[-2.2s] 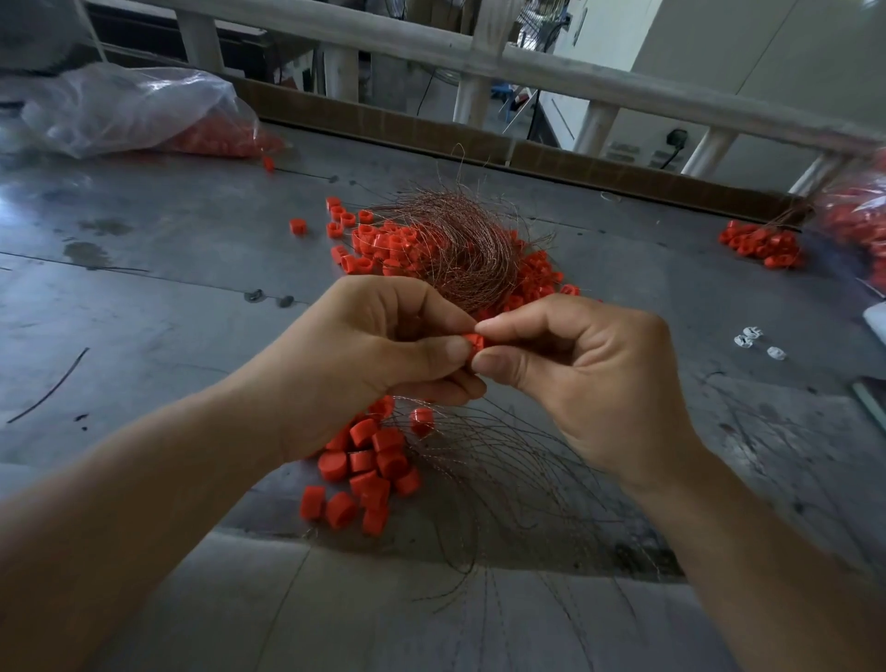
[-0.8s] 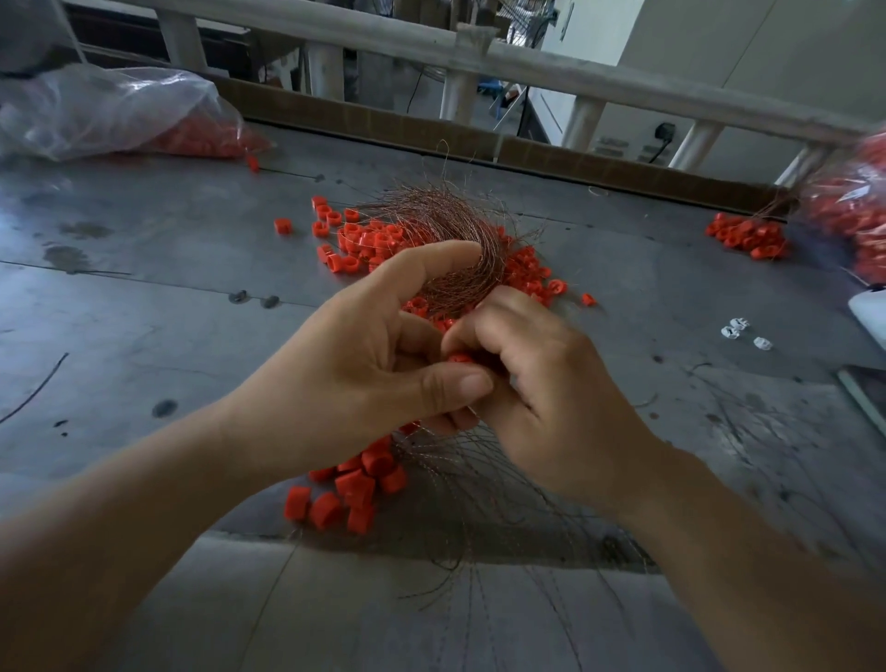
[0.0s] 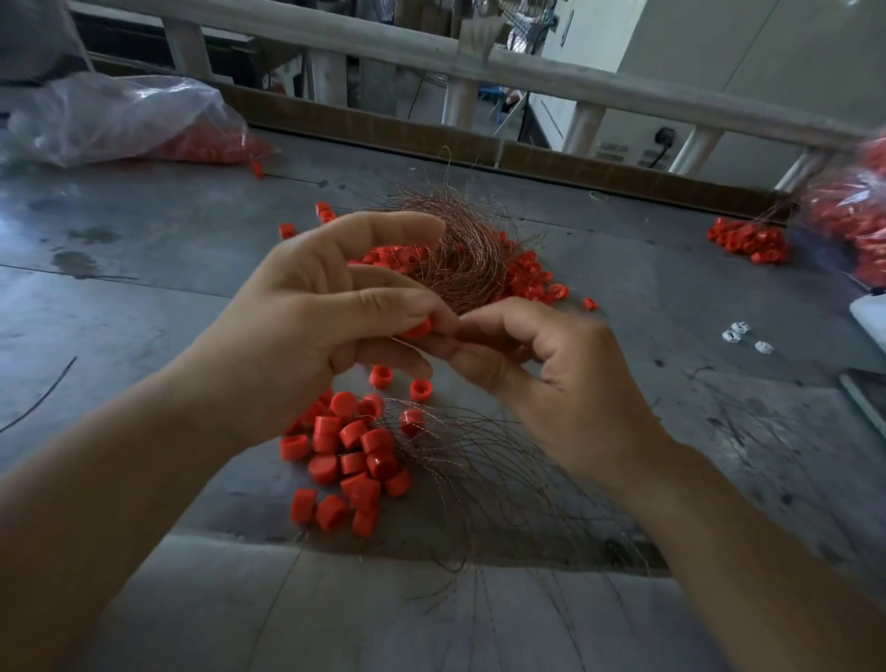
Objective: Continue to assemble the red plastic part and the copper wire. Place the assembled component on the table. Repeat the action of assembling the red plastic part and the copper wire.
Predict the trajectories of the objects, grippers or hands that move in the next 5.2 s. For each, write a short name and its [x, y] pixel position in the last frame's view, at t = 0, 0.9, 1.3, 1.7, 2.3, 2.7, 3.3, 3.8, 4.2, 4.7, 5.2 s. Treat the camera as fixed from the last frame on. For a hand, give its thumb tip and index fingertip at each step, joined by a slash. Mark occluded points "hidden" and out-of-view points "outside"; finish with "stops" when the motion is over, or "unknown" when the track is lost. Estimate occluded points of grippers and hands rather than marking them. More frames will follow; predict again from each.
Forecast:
red plastic seal cap: [417, 328] [366, 413] stops
red plastic seal cap: hidden [381, 303] [381, 303] hidden hidden hidden hidden hidden [457, 322] stops
thin copper wire: [454, 341] [445, 414] [445, 424] [445, 423] hidden hidden hidden hidden hidden hidden hidden
thin copper wire: hidden hidden hidden hidden hidden hidden hidden [485, 316] [536, 267] [494, 307] [477, 335]
left hand: [457, 345]/[457, 232] [351, 321]/[386, 317] [361, 311]/[375, 264] [371, 307]/[397, 268] [398, 299]/[379, 289] [433, 356]/[418, 358] [485, 349]/[476, 334] [474, 349]/[467, 323] [464, 390]/[494, 309] [489, 390]/[482, 327] [488, 362]/[486, 307]
right hand: [438, 353]/[432, 325] [442, 401]/[440, 410] [434, 412]/[442, 421] [436, 409]/[443, 420] [484, 333]/[480, 341] [510, 311]/[509, 321] [473, 339]/[463, 287] [502, 305]/[500, 307] [541, 274]/[548, 264] [499, 302]/[505, 306] [471, 338]/[470, 342]

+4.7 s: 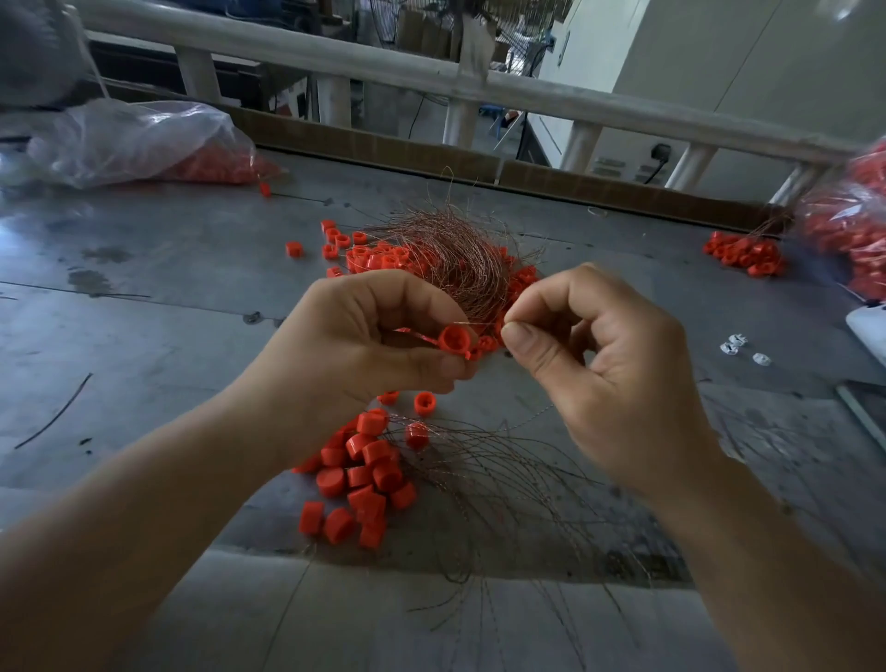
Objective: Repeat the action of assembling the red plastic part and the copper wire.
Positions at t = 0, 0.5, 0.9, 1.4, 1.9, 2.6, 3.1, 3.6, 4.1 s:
red plastic seal cap: [455, 339] [457, 340] [476, 329] [464, 328] [472, 344] [470, 359] stops
thin copper wire: [491, 326] [475, 352] [498, 334] [489, 337] [506, 366] hidden hidden hidden hidden
left hand: [487, 405]/[480, 345] [485, 380]/[483, 326] [450, 353]/[495, 308] [442, 357]/[481, 320] [458, 369]/[502, 339] [453, 383]/[494, 361] [453, 385]/[494, 362] [467, 389]/[496, 355] [473, 387]/[495, 358]
right hand: [496, 320]/[502, 324] [469, 355]/[469, 359] [488, 340]/[492, 349] [491, 338]/[480, 337] [458, 378]/[493, 347] [512, 337]/[499, 313] [513, 332]/[509, 335] [531, 344]/[521, 340] [508, 343]/[524, 328]

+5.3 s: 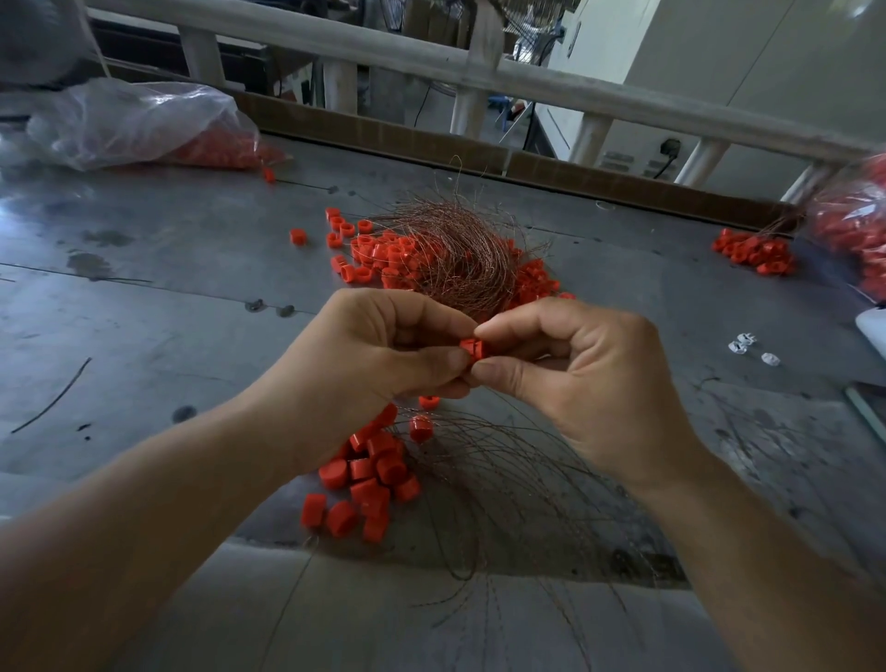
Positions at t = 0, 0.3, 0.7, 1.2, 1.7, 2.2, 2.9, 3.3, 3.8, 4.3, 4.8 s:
red plastic seal cap: [468, 348] [469, 354] [470, 362] [475, 367] [477, 360] [477, 372] [477, 376] [464, 364] [448, 350] [417, 388] [390, 420]
small red plastic insert: [479, 349] [477, 354] [476, 362] [480, 369] [483, 361] hidden hidden hidden hidden hidden hidden
thin copper wire: hidden hidden hidden hidden hidden hidden hidden hidden [475, 359] [466, 361] [456, 418]
left hand: [467, 375]/[489, 344] [467, 380]/[494, 353] [466, 385]/[492, 359] [471, 397]/[507, 365] [486, 410]/[504, 368] [524, 403]/[513, 303] [501, 404]/[519, 285] [489, 376]/[502, 311] [440, 331]/[486, 286] [423, 363]/[437, 338] [388, 328]/[394, 333]
right hand: [459, 368]/[463, 331] [459, 375]/[467, 338] [458, 381]/[463, 347] [458, 386]/[464, 350] [468, 375]/[469, 343] [447, 367]/[462, 376] [458, 383]/[453, 388] [425, 416]/[436, 341] [455, 365]/[454, 336] [471, 368]/[479, 379] [452, 421]/[454, 419]

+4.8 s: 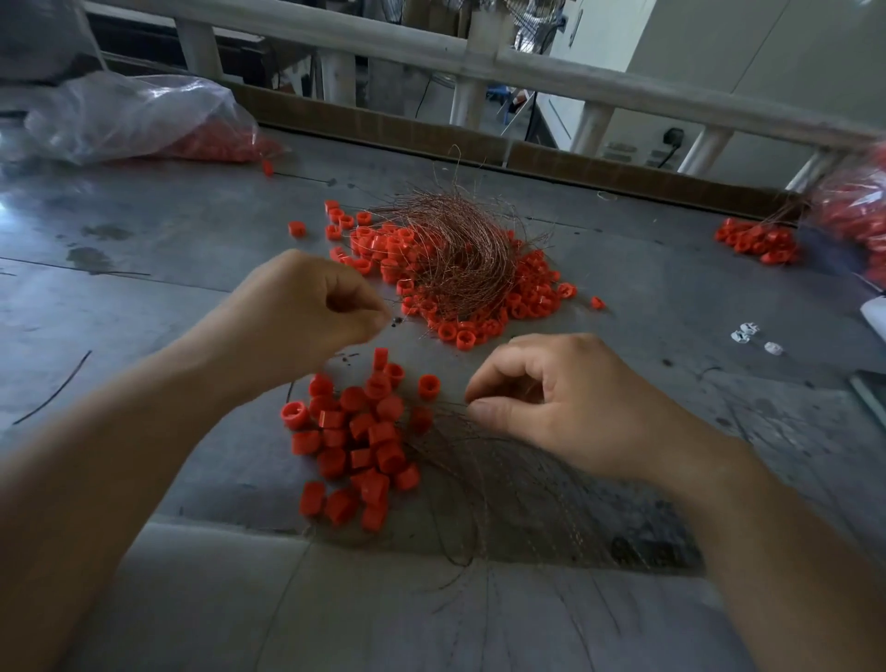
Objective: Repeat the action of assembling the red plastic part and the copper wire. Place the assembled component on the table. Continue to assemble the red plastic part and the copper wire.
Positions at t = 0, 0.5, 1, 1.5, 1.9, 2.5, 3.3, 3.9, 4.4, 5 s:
red plastic seal cap: hidden hidden [362, 302] [375, 304] [389, 306] [418, 310] [437, 308] [451, 310] [468, 304] [468, 306]
thin copper wire: hidden hidden hidden hidden hidden [518, 283] [513, 290] [479, 321] [496, 311] [496, 312]
left hand: [389, 317]/[394, 321] [335, 271]/[332, 208] [353, 294]/[359, 280] [403, 307]/[405, 307] [413, 328]/[421, 300] [442, 343]/[451, 305] [440, 342]/[468, 289] [459, 349]/[481, 294] [454, 332]/[498, 270] [445, 334]/[494, 266]
right hand: [453, 408]/[455, 406] [487, 355]/[493, 366] [493, 348]/[498, 362] [458, 343]/[450, 291] [471, 329]/[466, 298] [527, 283]/[518, 279] [513, 289]/[513, 292] [483, 318]/[472, 324] [500, 310]/[488, 315] [501, 310]/[489, 315]

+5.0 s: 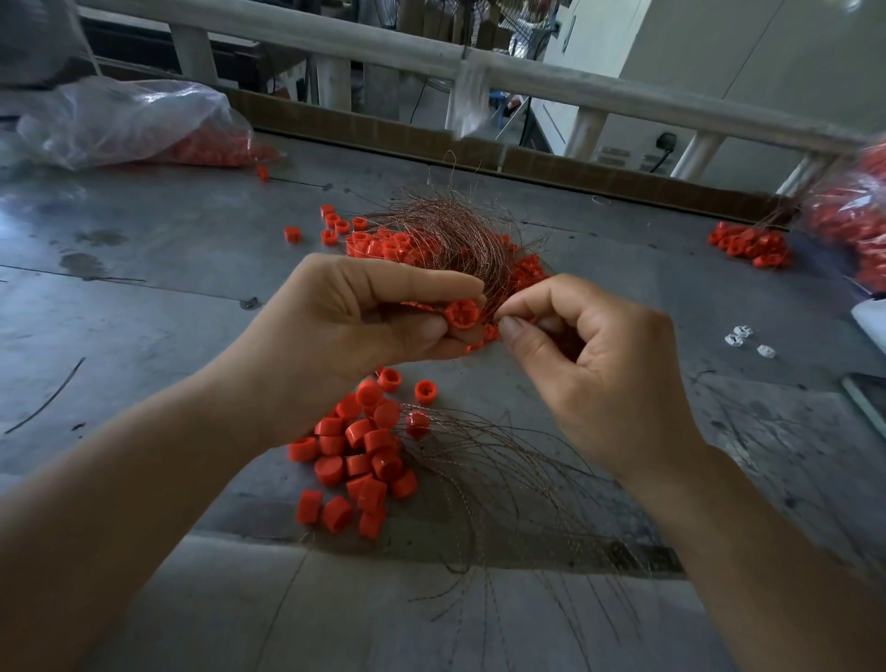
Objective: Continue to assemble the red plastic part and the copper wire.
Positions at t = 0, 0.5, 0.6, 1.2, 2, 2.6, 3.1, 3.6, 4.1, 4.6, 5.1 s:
red plastic seal cap: [464, 313] [458, 310] [462, 318] [444, 312] [449, 318] [447, 329] [443, 326] [446, 323] [446, 330] [456, 344] [460, 339]
small red plastic insert: hidden hidden hidden hidden [518, 330] [514, 304] [501, 296] [477, 313] [457, 330] [461, 344] [464, 339]
thin copper wire: [491, 319] [487, 325] [488, 335] [516, 364] [534, 377] [529, 380] [528, 377] hidden hidden hidden hidden
left hand: [441, 341]/[489, 273] [445, 343]/[486, 297] [446, 348]/[490, 307] [426, 339]/[469, 310] [430, 343]/[474, 316] [435, 353]/[474, 327] [431, 351]/[473, 322] [439, 343]/[481, 310] [447, 351]/[475, 324] [453, 359]/[487, 328] [453, 359]/[495, 327]
right hand: [497, 316]/[484, 321] [481, 329]/[487, 336] [463, 338]/[472, 345] [548, 304]/[560, 337] [507, 335]/[500, 307] [506, 318]/[500, 293] [511, 295]/[481, 284] [470, 330]/[462, 290] [449, 339]/[445, 293] [453, 353]/[453, 314] [449, 350]/[455, 307]

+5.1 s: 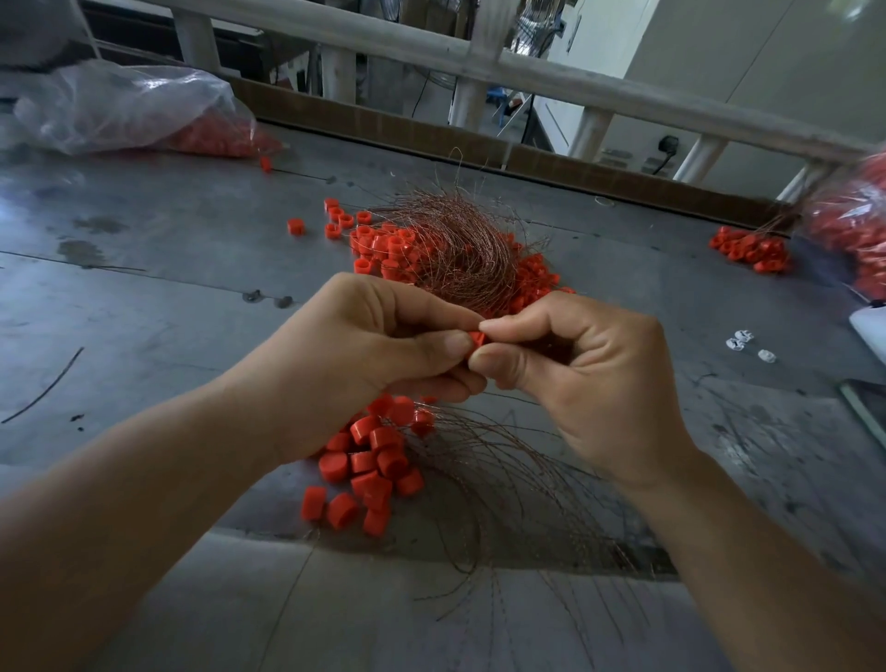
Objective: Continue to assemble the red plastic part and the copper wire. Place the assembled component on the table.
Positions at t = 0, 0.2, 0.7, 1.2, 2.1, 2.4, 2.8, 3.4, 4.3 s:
red plastic seal cap: [476, 339] [480, 352] [484, 359] hidden hidden [404, 413] stops
red plastic seal cap: hidden hidden hidden hidden hidden hidden [370, 305] [363, 308] [434, 339]
thin copper wire: hidden hidden hidden hidden [479, 330] [463, 400] [458, 412] [463, 390] hidden
left hand: [471, 360]/[512, 329] [498, 371]/[514, 340] [507, 388]/[515, 269] [524, 373]/[517, 286] [413, 341]/[428, 300] [405, 400]/[423, 348] [379, 327]/[379, 331] [364, 306]/[370, 293] [445, 354]/[464, 346]
right hand: [464, 350]/[471, 307] [467, 366]/[462, 307] [455, 366]/[452, 359] [444, 374]/[458, 363] [484, 337]/[497, 349] [462, 389]/[472, 399] [454, 406]/[464, 414] [463, 370]/[478, 390] [459, 356]/[463, 281]

